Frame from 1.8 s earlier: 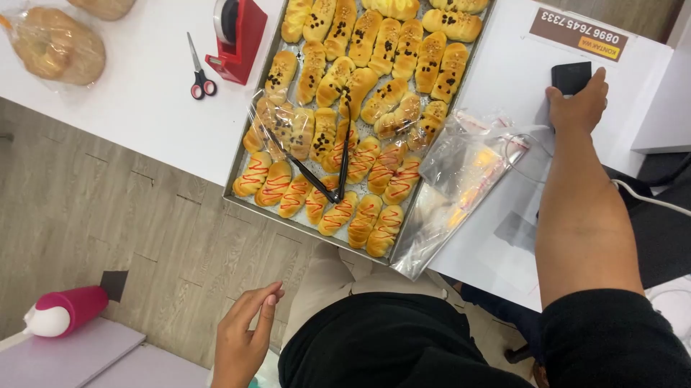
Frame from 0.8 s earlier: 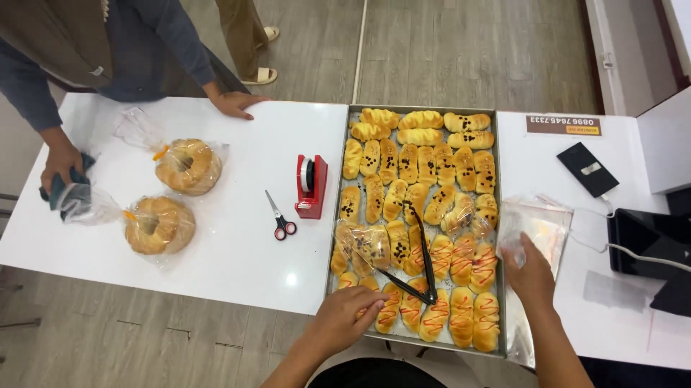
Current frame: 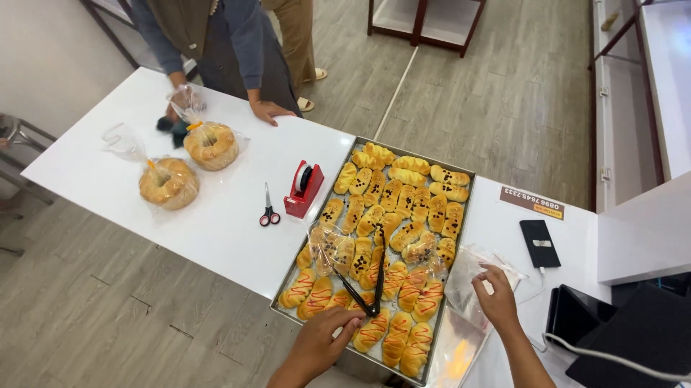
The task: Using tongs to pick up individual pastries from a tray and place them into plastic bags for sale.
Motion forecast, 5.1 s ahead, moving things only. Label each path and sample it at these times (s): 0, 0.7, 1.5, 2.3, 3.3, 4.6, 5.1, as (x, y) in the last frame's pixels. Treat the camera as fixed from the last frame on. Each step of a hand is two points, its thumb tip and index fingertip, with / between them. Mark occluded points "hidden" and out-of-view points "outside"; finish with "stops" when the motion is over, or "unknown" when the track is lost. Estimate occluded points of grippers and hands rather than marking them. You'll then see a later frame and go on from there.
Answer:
stack of clear plastic bags: (475, 282) (475, 282) (475, 282) (484, 304) (455, 294) (400, 291) (412, 291)
left hand: (357, 321)/(365, 316) (354, 355)/(362, 347) (336, 323)/(343, 319) (321, 310)/(332, 307) (371, 289)/(377, 278) (340, 263)/(344, 256) (320, 252)/(330, 265)
right hand: (475, 279)/(474, 283) (486, 280)/(490, 254) (477, 303)/(481, 270) (491, 323)/(511, 328) (461, 314)/(469, 301) (421, 297)/(426, 286) (436, 296)/(442, 281)

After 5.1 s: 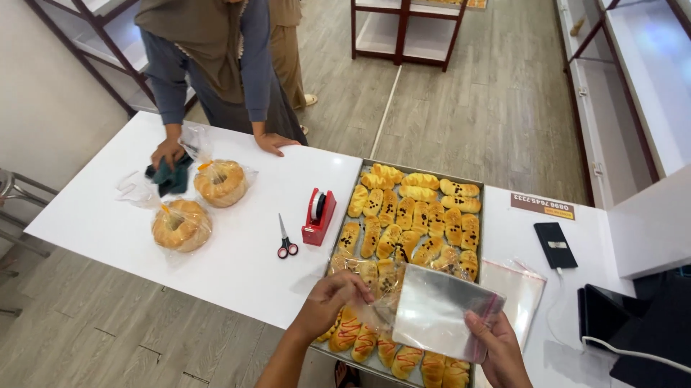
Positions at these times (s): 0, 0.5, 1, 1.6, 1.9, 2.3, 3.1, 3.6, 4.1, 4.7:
black tongs: (403, 309) (403, 309) (403, 309) (403, 309) (403, 309) (403, 309) (388, 302) (389, 303) (410, 307) (490, 330)
stack of clear plastic bags: (445, 313) (466, 319) (527, 328) (525, 321) stops
clear plastic bag: (356, 272) (356, 272) (356, 272) (356, 272) (352, 275) (354, 274) (350, 271) (354, 278) (353, 278) (391, 294)
clear plastic bag: (373, 304) (296, 238) (310, 242) (390, 326) (468, 320) (490, 355) hidden hidden hidden hidden
left hand: (354, 284)/(367, 296) (309, 244)/(312, 233) (317, 262)/(326, 264) (382, 302)/(385, 295) (358, 298)/(356, 280) (351, 286)/(338, 282) (345, 276)/(337, 273) (347, 279)/(351, 277) (335, 269)/(335, 270) (379, 300)/(374, 286)
right hand: (471, 315)/(473, 299) (490, 329)/(503, 313) (531, 335)/(561, 343) (399, 315)/(396, 315) (494, 325)/(499, 324) (504, 338)/(522, 342) (381, 328)/(391, 318) (385, 329)/(396, 328) (409, 333)/(415, 333) (483, 356)/(494, 359)

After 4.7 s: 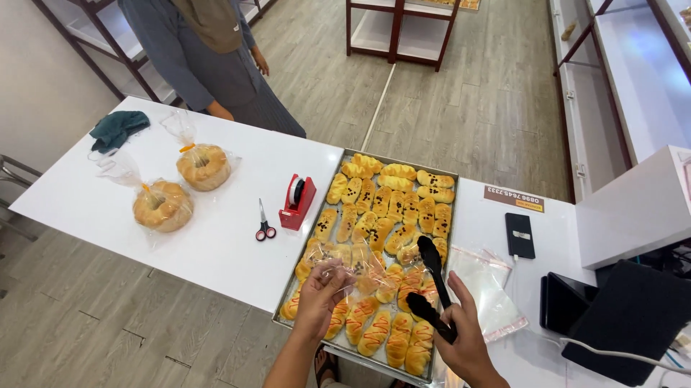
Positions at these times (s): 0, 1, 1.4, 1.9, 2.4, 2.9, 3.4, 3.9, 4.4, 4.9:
black tongs: (434, 296) (345, 258) (331, 232) (314, 235) (279, 223) (283, 229) (294, 229) (364, 227) (359, 225) (346, 243)
clear plastic bag: (354, 269) (341, 231) (355, 237) (332, 225) (317, 255) (309, 260) (309, 270) (273, 274) (265, 281) (268, 283)
left hand: (342, 274)/(340, 262) (334, 239)/(335, 231) (345, 258)/(354, 245) (321, 233)/(327, 226) (308, 287)/(321, 240) (305, 241)/(320, 241) (298, 247)/(315, 255) (239, 253)/(267, 258) (231, 262)/(260, 266) (238, 262)/(263, 268)
right hand: (437, 328)/(445, 330) (383, 302)/(373, 331) (373, 293)/(360, 311) (363, 295)/(355, 301) (343, 284)/(340, 286) (326, 295)/(341, 282) (328, 290)/(336, 288) (394, 254)/(413, 260) (398, 249)/(406, 245) (387, 277)/(394, 268)

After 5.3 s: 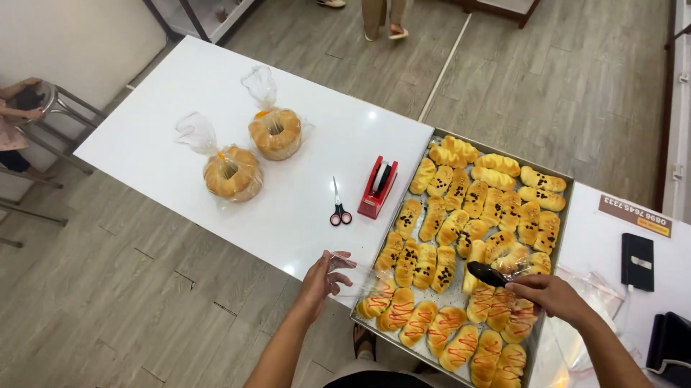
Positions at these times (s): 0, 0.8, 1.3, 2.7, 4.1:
black tongs: (494, 277) (502, 279) (507, 302) (530, 368) (479, 339)
clear plastic bag: (362, 283) (440, 260) (458, 270) (486, 308) (421, 265)
pastry with red drizzle: (475, 266) (499, 263) (486, 282) (510, 332) (457, 287)
left hand: (326, 251)/(348, 256) (406, 233)/(413, 225) (450, 228)/(450, 228) (491, 311)/(500, 292) (407, 279)/(434, 230)
right hand: (508, 285)/(508, 288) (516, 298)/(518, 286) (512, 316)/(517, 295) (547, 383)/(535, 354) (484, 359)/(489, 330)

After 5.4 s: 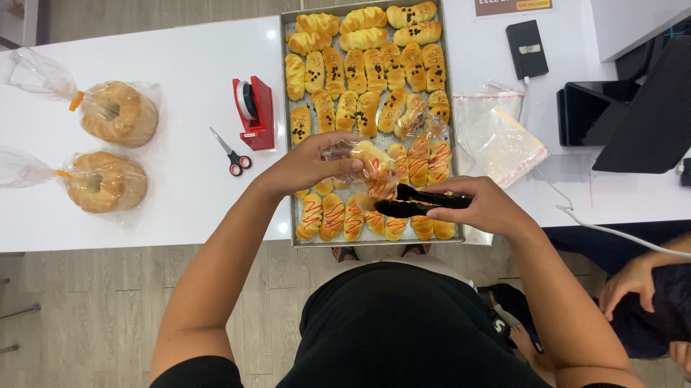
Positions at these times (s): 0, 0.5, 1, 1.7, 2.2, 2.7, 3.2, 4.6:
black tongs: (421, 202) (411, 201) (401, 201) (395, 216) (393, 208) (422, 183) (388, 214) (361, 218)
clear plastic bag: (358, 167) (337, 157) (336, 142) (329, 168) (315, 169) (309, 176) (336, 192) (341, 206)
pastry with red drizzle: (377, 172) (367, 168) (365, 174) (362, 186) (361, 182) (387, 174) stops
left hand: (360, 162)/(365, 138) (339, 147)/(346, 130) (312, 107)/(326, 112) (317, 147)/(323, 149) (292, 143)/(301, 154) (285, 154)/(296, 165) (318, 167)/(325, 170) (331, 198)/(341, 189)
right hand: (429, 216)/(422, 188) (422, 212)/(415, 190) (416, 214)/(415, 196) (413, 227)/(408, 212) (410, 219)/(405, 205) (420, 195)/(441, 178) (404, 223)/(398, 217) (377, 229)/(374, 222)

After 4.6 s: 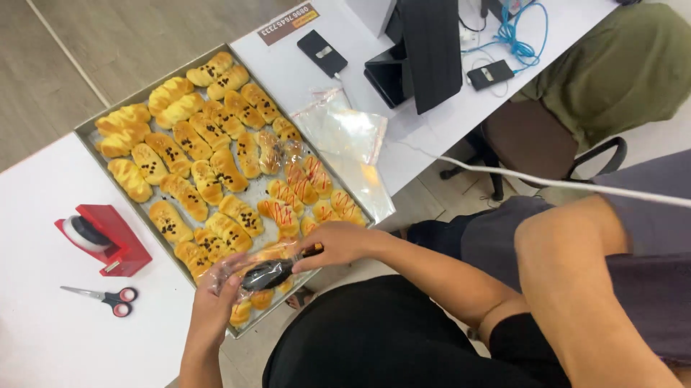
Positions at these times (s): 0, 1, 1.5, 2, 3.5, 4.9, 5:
black tongs: (276, 269) (264, 282) (293, 248) (307, 213) (298, 231) (302, 222) (301, 225)
clear plastic bag: (254, 272) (252, 279) (231, 287) (217, 296) (209, 271) (182, 243) (180, 241)
pastry with red drizzle: (280, 217) (280, 217) (280, 217) (280, 217) (254, 246) (257, 233) (253, 237)
left hand: (237, 271)/(245, 255) (237, 284)/(244, 262) (197, 297)/(213, 275) (179, 309)/(200, 287) (158, 281)/(186, 271) (111, 240)/(159, 228) (104, 234)/(159, 223)
right hand: (296, 269)/(292, 264) (276, 288)/(278, 279) (298, 256)/(303, 236) (304, 214)/(324, 215) (308, 230)/(302, 231) (314, 222)/(304, 212) (313, 225)/(301, 215)

